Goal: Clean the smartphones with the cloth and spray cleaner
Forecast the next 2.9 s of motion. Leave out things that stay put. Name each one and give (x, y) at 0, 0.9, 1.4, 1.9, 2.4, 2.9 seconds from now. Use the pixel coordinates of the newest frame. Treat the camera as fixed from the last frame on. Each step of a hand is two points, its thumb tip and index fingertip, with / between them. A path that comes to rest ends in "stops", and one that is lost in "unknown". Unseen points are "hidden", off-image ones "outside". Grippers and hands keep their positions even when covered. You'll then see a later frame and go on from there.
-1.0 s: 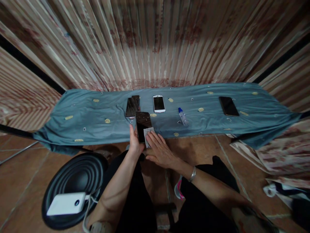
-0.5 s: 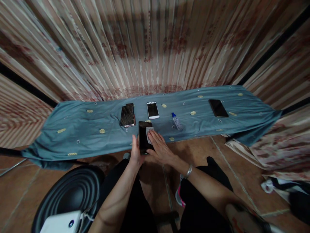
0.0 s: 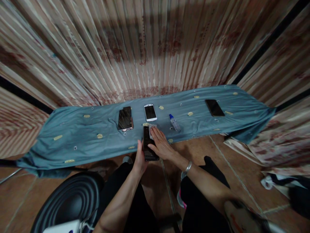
smartphone with dark green back: (150, 142) (136, 140) (126, 141) (122, 151) (130, 144) (127, 145)
small white cleaning cloth: (153, 131) (135, 144) (124, 149) (123, 156) (133, 153) (131, 137)
left hand: (140, 139)/(151, 135) (124, 142)/(139, 140) (118, 143)/(129, 144) (111, 146)/(124, 150) (118, 146)/(128, 143) (115, 145)/(128, 139)
right hand: (147, 145)/(149, 128) (128, 167)/(129, 145) (117, 171)/(120, 149) (114, 176)/(116, 156) (126, 172)/(125, 154) (126, 155)/(127, 138)

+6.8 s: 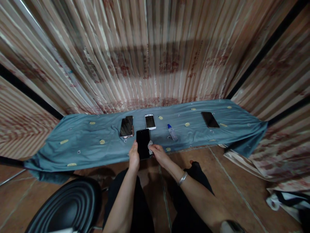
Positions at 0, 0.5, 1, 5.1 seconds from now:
smartphone with dark green back: (143, 144) (140, 140) (139, 143) (147, 156)
small white cleaning cloth: (151, 147) (143, 146) (141, 150) (144, 139)
left hand: (136, 141)/(138, 139) (142, 141)/(141, 140) (137, 142)/(141, 141) (142, 145)/(145, 141)
right hand: (147, 144)/(149, 151) (144, 151)/(143, 150) (142, 150)/(140, 142) (146, 145)/(142, 135)

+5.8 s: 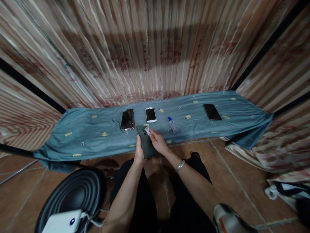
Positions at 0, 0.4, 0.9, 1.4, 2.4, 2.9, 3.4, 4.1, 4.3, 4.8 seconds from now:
smartphone with dark green back: (146, 141) (142, 143) (139, 141) (139, 140) (139, 141) (137, 142) stops
small white cleaning cloth: (148, 131) (145, 137) (145, 141) (143, 141) (140, 142) (141, 148) (145, 147) (144, 149) (145, 149) (149, 147)
left hand: (139, 137)/(148, 132) (135, 137)/(144, 133) (130, 137)/(140, 134) (131, 136)/(141, 132) (132, 137)/(144, 135) (129, 136)/(142, 139) (137, 135)/(146, 139) (128, 136)/(142, 137) (128, 136)/(142, 136) (126, 136)/(141, 133)
right hand: (149, 134)/(145, 128) (148, 141)/(142, 135) (149, 145)/(143, 140) (147, 146)/(140, 139) (143, 147)/(135, 142) (141, 151)/(138, 149) (143, 146)/(141, 143) (143, 153)/(140, 150) (145, 152)/(141, 149) (149, 148)/(144, 146)

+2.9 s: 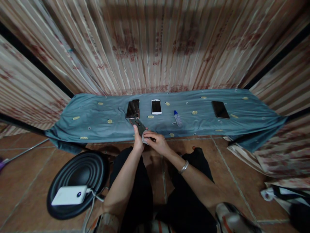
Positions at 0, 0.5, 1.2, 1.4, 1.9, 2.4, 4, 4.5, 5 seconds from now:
smartphone with dark green back: (141, 131) (143, 129) (140, 129) (141, 130) (141, 129) (145, 130) hidden (155, 135) (154, 138)
small white cleaning cloth: (145, 137) (149, 136) (147, 138) (148, 138) (152, 137) (153, 133) (155, 123) (159, 123) (153, 123)
left hand: (133, 124)/(146, 128) (141, 124)/(150, 129) (132, 125)/(146, 127) (133, 124)/(146, 126) (131, 124)/(145, 123) (136, 124)/(149, 124) unknown
right hand: (145, 139)/(142, 138) (146, 135)/(144, 132) (146, 142)/(144, 138) (148, 141)/(145, 138) (152, 138)/(148, 136) (153, 134)/(148, 131) (157, 125)/(152, 120) (162, 124)/(156, 119) (156, 128)/(149, 121)

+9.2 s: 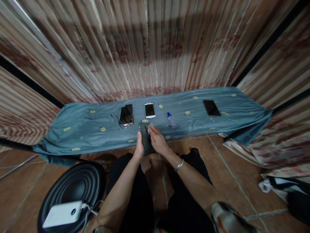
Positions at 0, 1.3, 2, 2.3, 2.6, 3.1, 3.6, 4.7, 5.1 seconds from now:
small white cleaning cloth: (149, 129) (147, 130) (147, 129) (148, 128) (147, 127) (147, 124) (150, 126) (147, 135) (147, 137)
right hand: (151, 135)/(146, 127) (149, 140)/(142, 132) (149, 139)/(142, 130) (150, 137)/(144, 128) (149, 137)/(143, 128) (150, 135)/(142, 126) (153, 133)/(148, 122) (149, 142)/(144, 132) (149, 143)/(143, 135)

